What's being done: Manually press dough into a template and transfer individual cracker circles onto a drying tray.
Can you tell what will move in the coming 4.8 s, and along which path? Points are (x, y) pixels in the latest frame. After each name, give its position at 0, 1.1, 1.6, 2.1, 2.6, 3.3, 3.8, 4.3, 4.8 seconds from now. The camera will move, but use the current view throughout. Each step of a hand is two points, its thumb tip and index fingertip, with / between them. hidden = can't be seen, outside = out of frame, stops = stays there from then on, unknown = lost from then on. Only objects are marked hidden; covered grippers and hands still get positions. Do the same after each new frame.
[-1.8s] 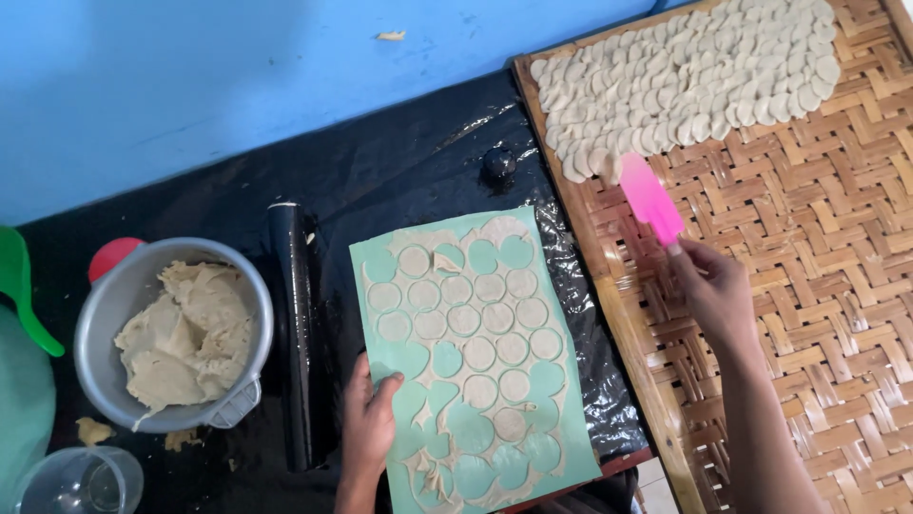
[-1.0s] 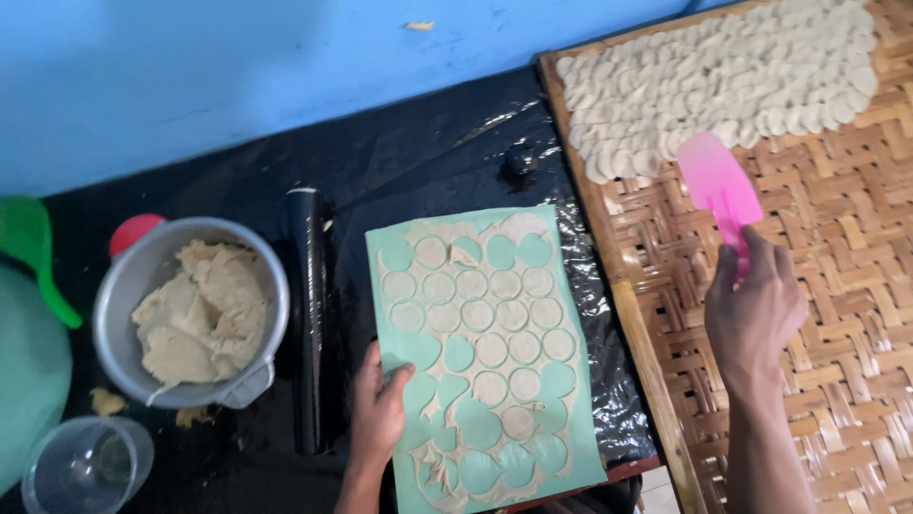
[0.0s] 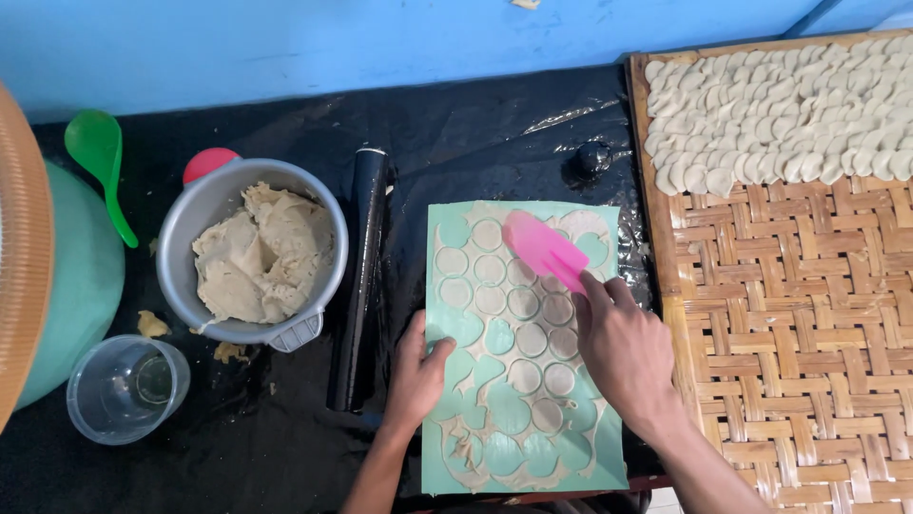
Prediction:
pink spatula: (549, 253) (656, 236) (790, 233) (811, 233) (671, 282) (639, 267) (645, 278) (627, 281) (662, 264)
mint green template sheet: (524, 348) (521, 348) (554, 349) (557, 346) (530, 328) (516, 334) stops
dough circle: (486, 234) (612, 198) (762, 182) (755, 187) stops
dough circle: hidden (598, 285) (647, 301) (649, 294) (607, 259) (583, 260) (582, 258) (583, 257) (624, 234)
dough circle: hidden (560, 281) (602, 293) (607, 287) (571, 256) (546, 258) stops
dough circle: hidden (528, 275) (563, 282) (571, 276) (537, 250) (512, 256) stops
dough circle: (489, 270) (493, 272) (525, 274) (537, 268) (503, 246) (478, 255) stops
dough circle: (452, 263) (455, 264) (482, 261) (497, 254) (462, 239) (440, 253) stops
dough circle: (455, 293) (455, 297) (482, 296) (496, 288) (466, 272) (444, 282) stops
dough circle: (489, 300) (492, 304) (521, 310) (532, 300) (504, 279) (482, 285) stops
left hand: (451, 339)/(450, 312) (449, 351)/(449, 323) (468, 349)/(474, 321) (484, 338)/(489, 316) (462, 324)/(462, 301) (443, 331)/(444, 309) stops
right hand: (575, 297)/(583, 276) (676, 297)/(670, 286) (791, 280)/(802, 275) (807, 291)/(823, 280) (697, 339)/(708, 320) (668, 318)/(675, 295) (677, 329)/(683, 308) (663, 328)/(669, 311) (695, 328)/(681, 314)

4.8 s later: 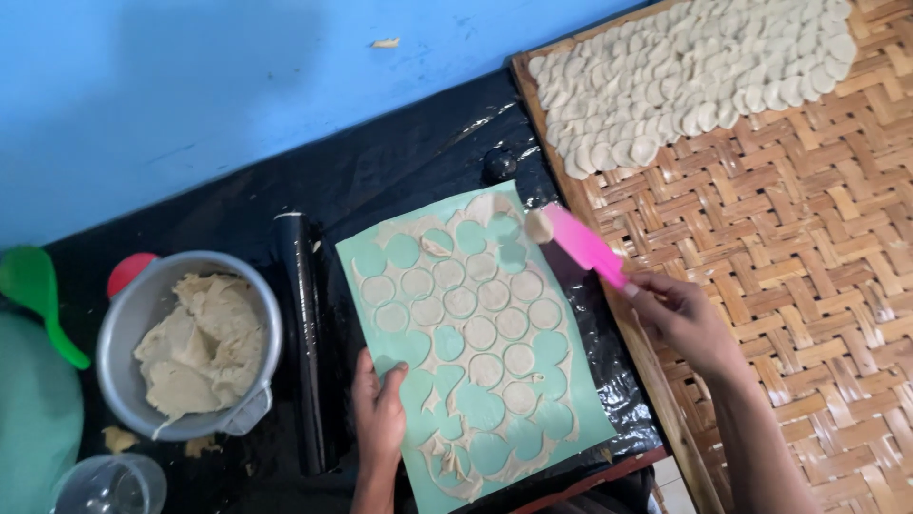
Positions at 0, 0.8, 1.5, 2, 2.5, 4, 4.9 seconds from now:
pink spatula: (585, 244) (706, 179) (544, 261) (525, 254) (530, 260) (720, 170) (505, 286)
dough circle: (538, 227) (653, 149) (653, 149) (653, 149) (653, 149) hidden hidden
dough circle: (481, 267) (481, 271) (480, 268) (479, 268) (478, 268) (663, 140) (663, 140)
right hand: (629, 295)/(617, 285) (723, 225)/(731, 217) (589, 302)/(590, 276) (570, 287)/(569, 265) (576, 289)/(576, 269) (732, 215)/(744, 210) (556, 321)/(552, 295)

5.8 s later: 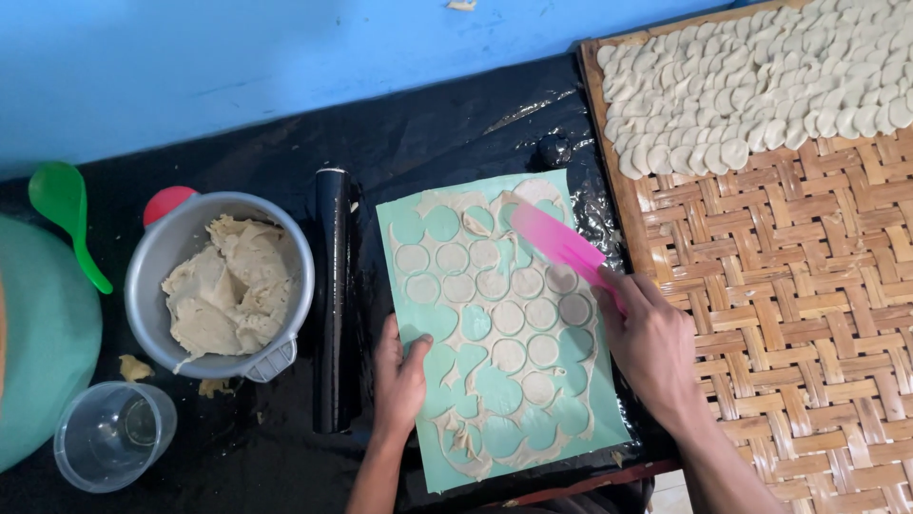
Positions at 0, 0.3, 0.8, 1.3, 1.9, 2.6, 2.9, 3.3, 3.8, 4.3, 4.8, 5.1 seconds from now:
pink spatula: (562, 244) (545, 256) (546, 240) (537, 256) (542, 266) (794, 188) (797, 197) (755, 203) (525, 258) (529, 260) (524, 251) (513, 246)
dough circle: (484, 254) (484, 255) (483, 255) (482, 254) (494, 252) (751, 150) (760, 155) hidden hidden hidden hidden hidden
dough circle: (412, 260) (412, 260) (411, 259) (411, 259) (412, 261) (415, 255) (415, 256) (422, 242) stops
right hand: (595, 293)/(599, 274) (585, 296)/(589, 276) (582, 288)/(585, 265) (579, 294)/(583, 273) (586, 308)/(575, 303) (796, 242)/(800, 239) (797, 245)/(809, 244) (771, 262)/(786, 247) (568, 306)/(566, 280) (571, 299)/(568, 278) (570, 294)/(569, 272) (558, 284)/(557, 266)

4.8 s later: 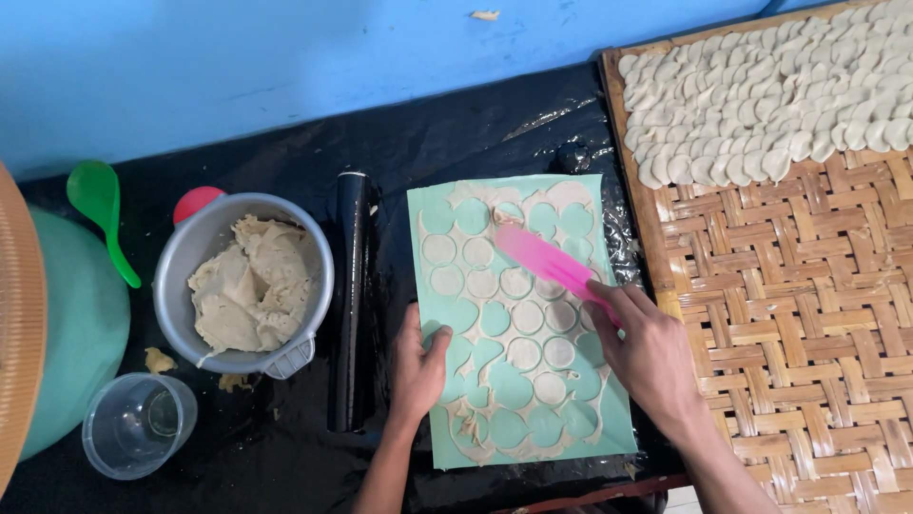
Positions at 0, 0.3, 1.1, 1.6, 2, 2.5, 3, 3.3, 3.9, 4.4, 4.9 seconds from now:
pink spatula: (548, 261) (537, 257) (547, 260) (531, 259) (541, 266) (789, 231) (846, 212) (866, 216) (647, 264) (628, 280) (637, 252)
mint green template sheet: (519, 320) (521, 322) (522, 321) (523, 325) (523, 324) (554, 343) (600, 354) (608, 348) (626, 339) stops
dough circle: (478, 251) (479, 252) (481, 254) (479, 255) (491, 256) (747, 185) (804, 170) (816, 175) hidden hidden hidden
dough circle: (439, 250) (440, 251) (443, 251) (442, 253) (444, 253) (486, 254) (537, 258) (548, 247) (570, 236) stops
dough circle: (447, 281) (447, 281) (450, 282) (449, 283) (451, 283) (486, 288) (537, 290) (544, 279) (566, 269) stops
dough circle: (482, 283) (483, 284) (484, 285) (483, 286) (487, 286) (524, 300) (572, 304) (579, 294) (600, 285) stops
left hand: (447, 328)/(443, 307) (448, 328)/(444, 306) (450, 330)/(445, 309) (450, 331)/(446, 309) (450, 332)/(447, 312) (473, 341)/(478, 316) (521, 337)/(525, 324) (529, 326)/(532, 313) (547, 313)/(549, 296) stops
right hand: (593, 306)/(592, 285) (581, 296)/(580, 277) (588, 307)/(593, 283) (571, 299)/(574, 278) (585, 311)/(578, 298) (792, 291)/(795, 283) (849, 267)/(855, 263) (861, 272)/(875, 264) (684, 327)/(693, 305) (666, 339)/(670, 313) (673, 306)/(678, 290)

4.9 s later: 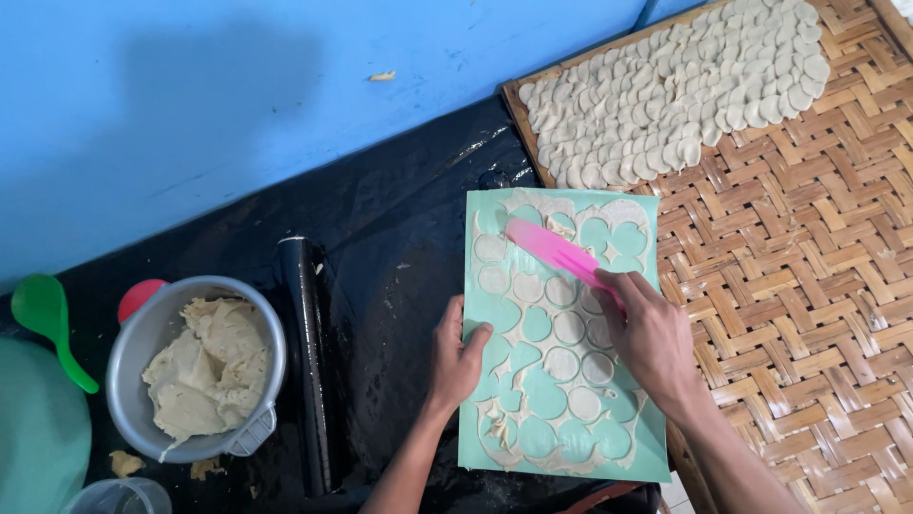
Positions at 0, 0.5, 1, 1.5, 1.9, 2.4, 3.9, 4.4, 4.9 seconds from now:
pink spatula: (555, 251) (563, 249) (549, 253) (544, 263) (667, 210) (755, 179) (566, 288) (584, 276) (777, 178)
mint green template sheet: (562, 334) (564, 335) (565, 335) (567, 333) (578, 346) (585, 350) (580, 346) (583, 346) (588, 351)
dough circle: (491, 247) (491, 250) (492, 249) (490, 251) (622, 179) (714, 143) hidden hidden hidden
dough circle: (494, 280) (494, 282) (496, 281) (497, 281) (506, 289) (515, 290) (511, 289) (534, 265) (731, 140)
dough circle: (528, 287) (528, 288) (531, 289) (532, 291) (540, 295) (550, 299) hidden (547, 298) (553, 299)
left hand: (487, 327)/(487, 303) (489, 326)/(486, 306) (490, 326)/(487, 305) (491, 327)/(489, 306) (499, 335)/(499, 318) (507, 336)/(507, 318) (503, 335)/(499, 309) (504, 335)/(502, 312) (511, 336)/(509, 314)
right hand: (597, 295)/(598, 279) (600, 302)/(611, 283) (584, 298)/(591, 279) (589, 310)/(582, 300) (693, 272)/(686, 266) (765, 229)/(770, 226) (615, 322)/(617, 302) (633, 318)/(624, 312) (783, 229)/(793, 226)

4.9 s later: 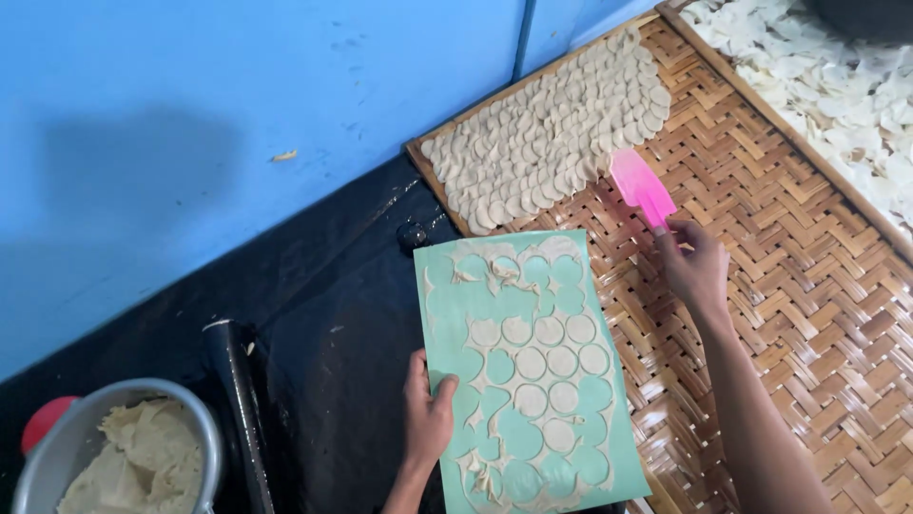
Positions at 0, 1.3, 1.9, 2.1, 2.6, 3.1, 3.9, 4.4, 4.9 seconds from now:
pink spatula: (643, 188) (553, 294) (537, 320) (534, 322) (534, 316) (529, 327) (645, 194) (649, 169) (665, 165)
dough circle: (485, 333) (484, 332) (480, 332) (479, 334) (480, 333) (479, 336) (604, 169) (617, 145) (611, 148)
right hand: (659, 230)/(666, 225) (597, 327)/(600, 312) (580, 349)/(581, 330) (581, 347)/(580, 332) (579, 341)/(582, 327) (580, 350)/(575, 338) (664, 236)/(669, 232) (667, 203)/(672, 200) (680, 210)/(690, 199)

